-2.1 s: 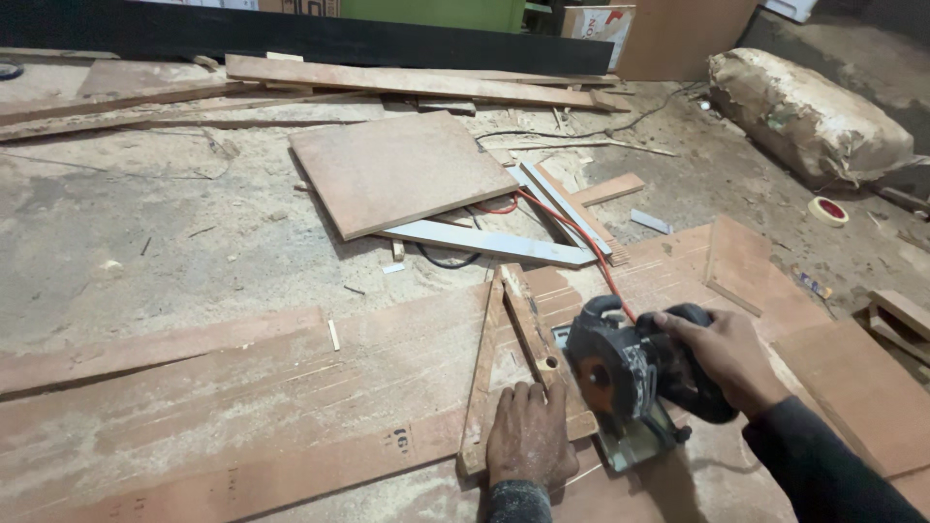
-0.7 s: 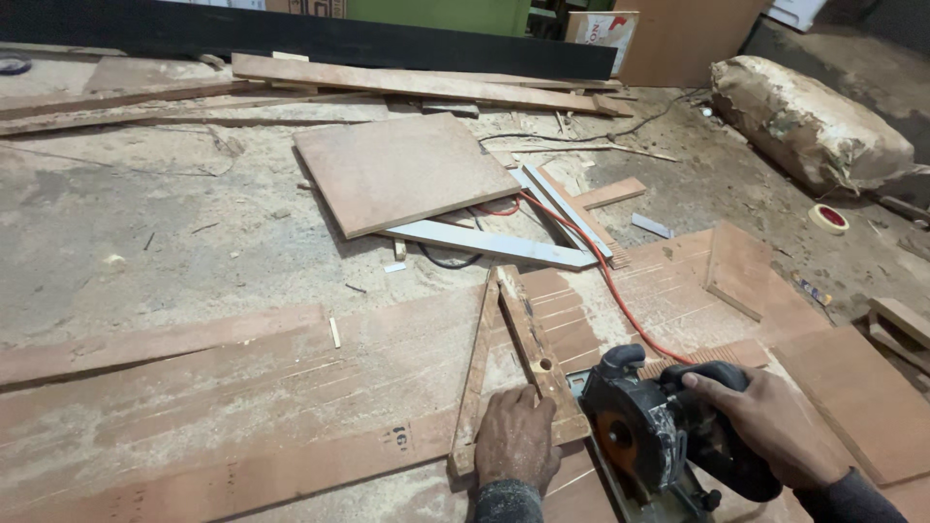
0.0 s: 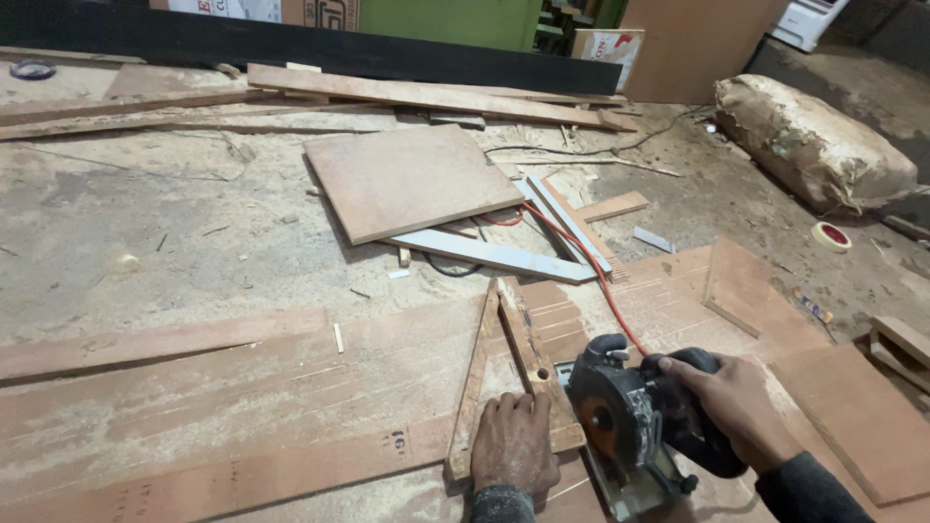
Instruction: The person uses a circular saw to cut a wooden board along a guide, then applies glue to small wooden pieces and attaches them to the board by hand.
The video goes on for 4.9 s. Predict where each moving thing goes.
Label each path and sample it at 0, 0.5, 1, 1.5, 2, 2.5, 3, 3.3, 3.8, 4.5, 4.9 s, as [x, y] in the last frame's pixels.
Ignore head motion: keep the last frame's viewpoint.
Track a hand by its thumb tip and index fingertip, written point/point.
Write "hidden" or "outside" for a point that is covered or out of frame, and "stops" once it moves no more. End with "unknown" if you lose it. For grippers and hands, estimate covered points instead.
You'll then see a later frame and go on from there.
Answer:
black circular saw with orange blade: [642, 418] [618, 384] [654, 420] [650, 448] [648, 444] [643, 433] [629, 416] [617, 392] [647, 374] [660, 452] [658, 445]
left hand: [551, 463]/[537, 414] [548, 459]/[534, 410] [531, 442]/[534, 425] [529, 454]/[531, 438] [535, 457]/[534, 421] [535, 461]/[529, 413] [534, 466]/[533, 408] [539, 467]/[533, 408] [544, 463]/[535, 428] [543, 458]/[542, 423] [545, 461]/[540, 421]
right hand: [667, 366]/[669, 381] [645, 332]/[646, 347] [694, 367]/[692, 380] [681, 396]/[691, 415] [675, 391]/[680, 406] [668, 381]/[674, 392] [657, 364]/[661, 378] [645, 342]/[645, 353] [692, 324]/[686, 336] [692, 396]/[693, 406] [686, 392]/[697, 410]

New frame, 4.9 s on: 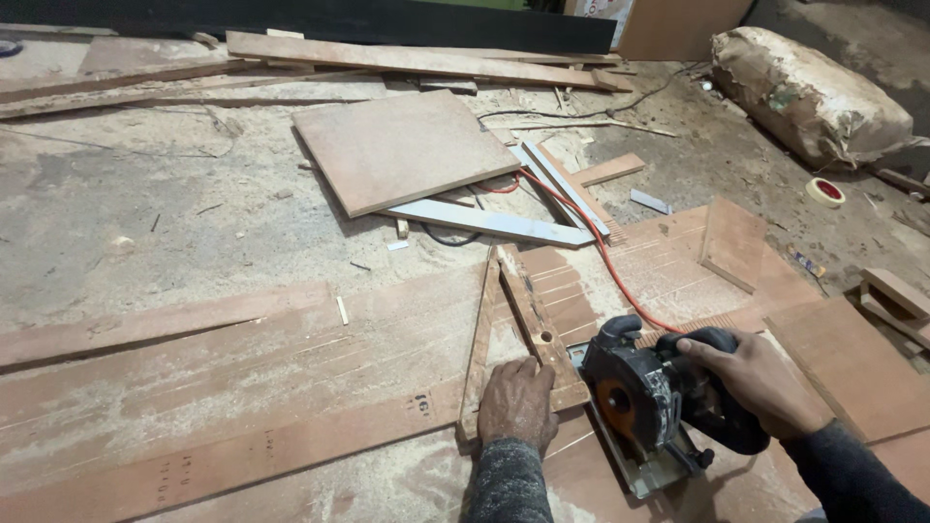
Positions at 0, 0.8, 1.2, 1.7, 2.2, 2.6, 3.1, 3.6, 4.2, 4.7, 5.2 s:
black circular saw with orange blade: [658, 397] [645, 379] [635, 359] [618, 312] [672, 402] [661, 398] [658, 391] [659, 391] [656, 387] [643, 372] [621, 334]
right hand: [685, 345]/[695, 362] [675, 330]/[677, 340] [663, 311]/[662, 321] [646, 264]/[646, 276] [701, 347]/[706, 361] [694, 348]/[703, 363] [686, 340]/[687, 350] [684, 341]/[698, 368] [680, 339]/[696, 371] [672, 323]/[687, 349] [647, 286]/[660, 311]

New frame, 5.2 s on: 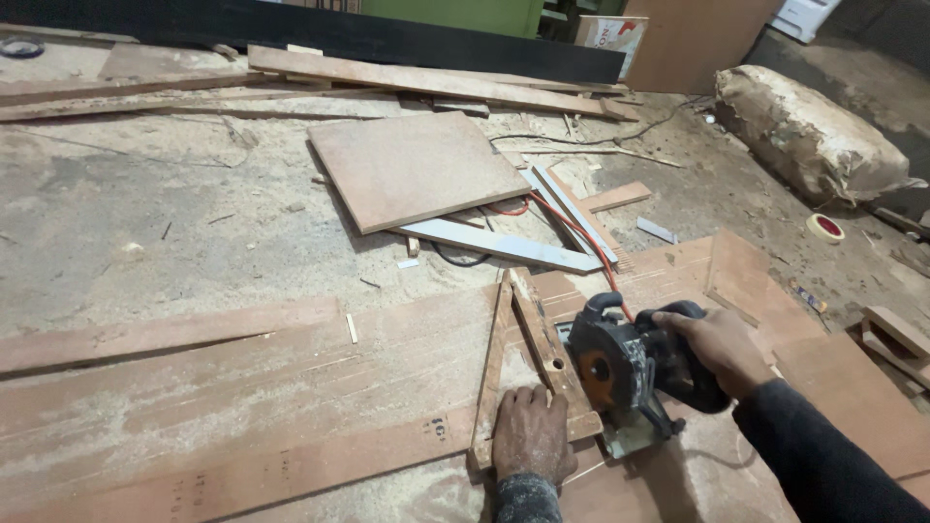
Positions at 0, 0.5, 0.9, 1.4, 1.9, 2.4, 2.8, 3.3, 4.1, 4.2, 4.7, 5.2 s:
black circular saw with orange blade: [635, 365] [673, 396] [674, 438] [666, 429] [662, 422] [651, 404] [635, 377] [661, 388] [660, 432] [661, 432] [656, 433] [653, 422]
right hand: [662, 317]/[674, 342] [708, 346]/[707, 366] [707, 390]/[713, 409] [695, 380]/[706, 404] [690, 374]/[706, 400] [678, 353]/[685, 381] [658, 329]/[669, 351] [701, 340]/[706, 365] [691, 385]/[694, 409] [691, 384]/[692, 405] [685, 381]/[692, 406] [683, 373]/[697, 401]

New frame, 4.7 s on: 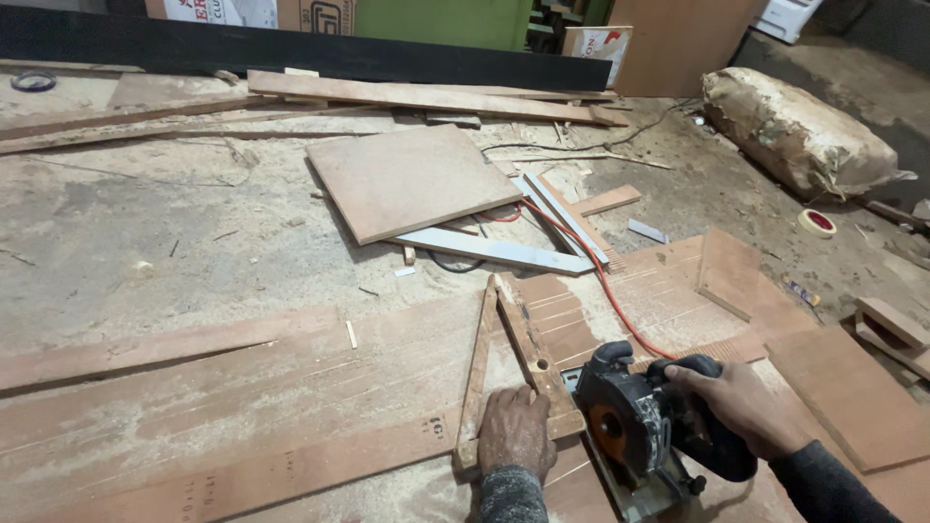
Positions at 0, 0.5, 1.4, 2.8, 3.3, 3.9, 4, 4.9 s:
black circular saw with orange blade: [648, 421] [645, 411] [608, 341] [658, 427] [653, 422] [640, 402] [636, 395] [671, 384]
right hand: [673, 370]/[682, 394] [671, 362]/[685, 388] [632, 296]/[638, 318] [682, 378]/[694, 401] [674, 373]/[688, 397] [665, 353]/[679, 378] [661, 348]/[678, 375] [714, 339]/[715, 360]

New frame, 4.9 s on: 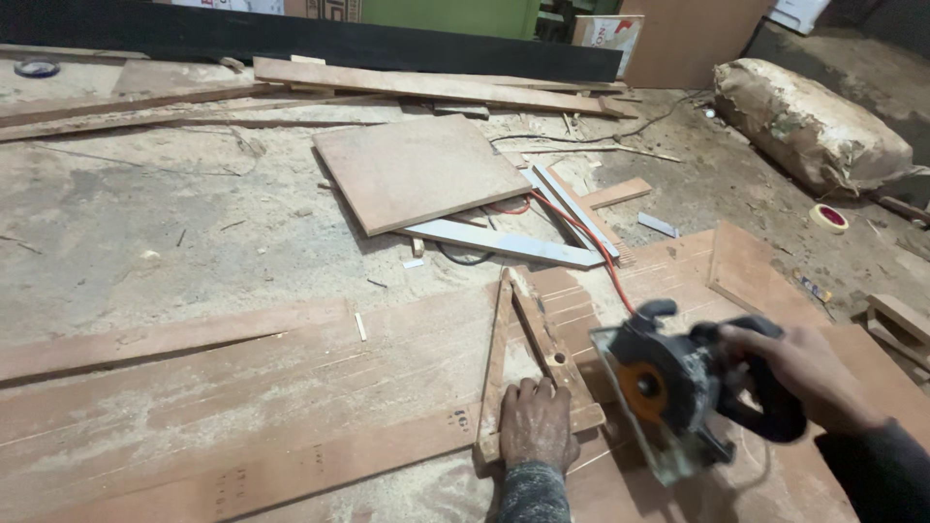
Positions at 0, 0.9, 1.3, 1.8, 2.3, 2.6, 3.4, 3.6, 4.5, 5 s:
black circular saw with orange blade: [686, 381] [674, 420] [671, 416] [669, 414] [662, 401] [655, 385] [645, 350] [678, 409] [665, 408] [653, 390]
left hand: [563, 437]/[558, 406] [564, 442]/[554, 404] [567, 440]/[561, 402] [566, 436]/[557, 385] [571, 440]/[560, 386] [567, 434]/[559, 386] [570, 427]/[565, 397] [562, 422]/[563, 397] [566, 438]/[558, 397] [566, 440]/[558, 389]
right hand: [731, 337]/[731, 358] [701, 364]/[701, 385] [700, 365]/[709, 390] [698, 364]/[706, 389] [694, 347]/[707, 374] [685, 334]/[701, 363] [682, 302]/[685, 319] [713, 356]/[719, 382] [697, 357]/[718, 391] [684, 340]/[697, 369]

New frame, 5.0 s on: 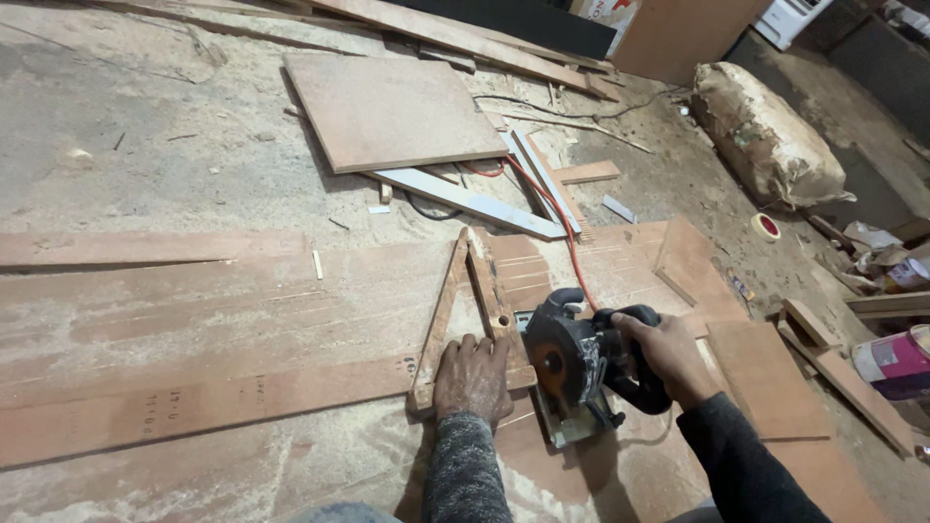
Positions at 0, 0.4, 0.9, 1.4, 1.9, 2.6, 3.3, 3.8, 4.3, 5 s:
black circular saw with orange blade: [584, 359] [577, 336] [591, 335] [596, 384] [591, 380] [583, 364] [565, 312] [612, 372] [598, 385] [588, 367]
left hand: [497, 396]/[497, 349] [501, 391]/[501, 355] [494, 391]/[498, 362] [494, 377]/[499, 358] [502, 385]/[500, 359] [499, 390]/[497, 357] [499, 394]/[497, 358] [502, 386]/[502, 358] [500, 383]/[503, 358] [503, 394]/[501, 357]
right hand: [619, 316]/[626, 344] [610, 295]/[619, 317] [633, 299]/[634, 314] [634, 344]/[633, 363] [629, 342]/[629, 348] [619, 324]/[622, 345] [595, 271]/[598, 291] [654, 332]/[649, 346] [634, 343]/[640, 368] [623, 328]/[622, 342]

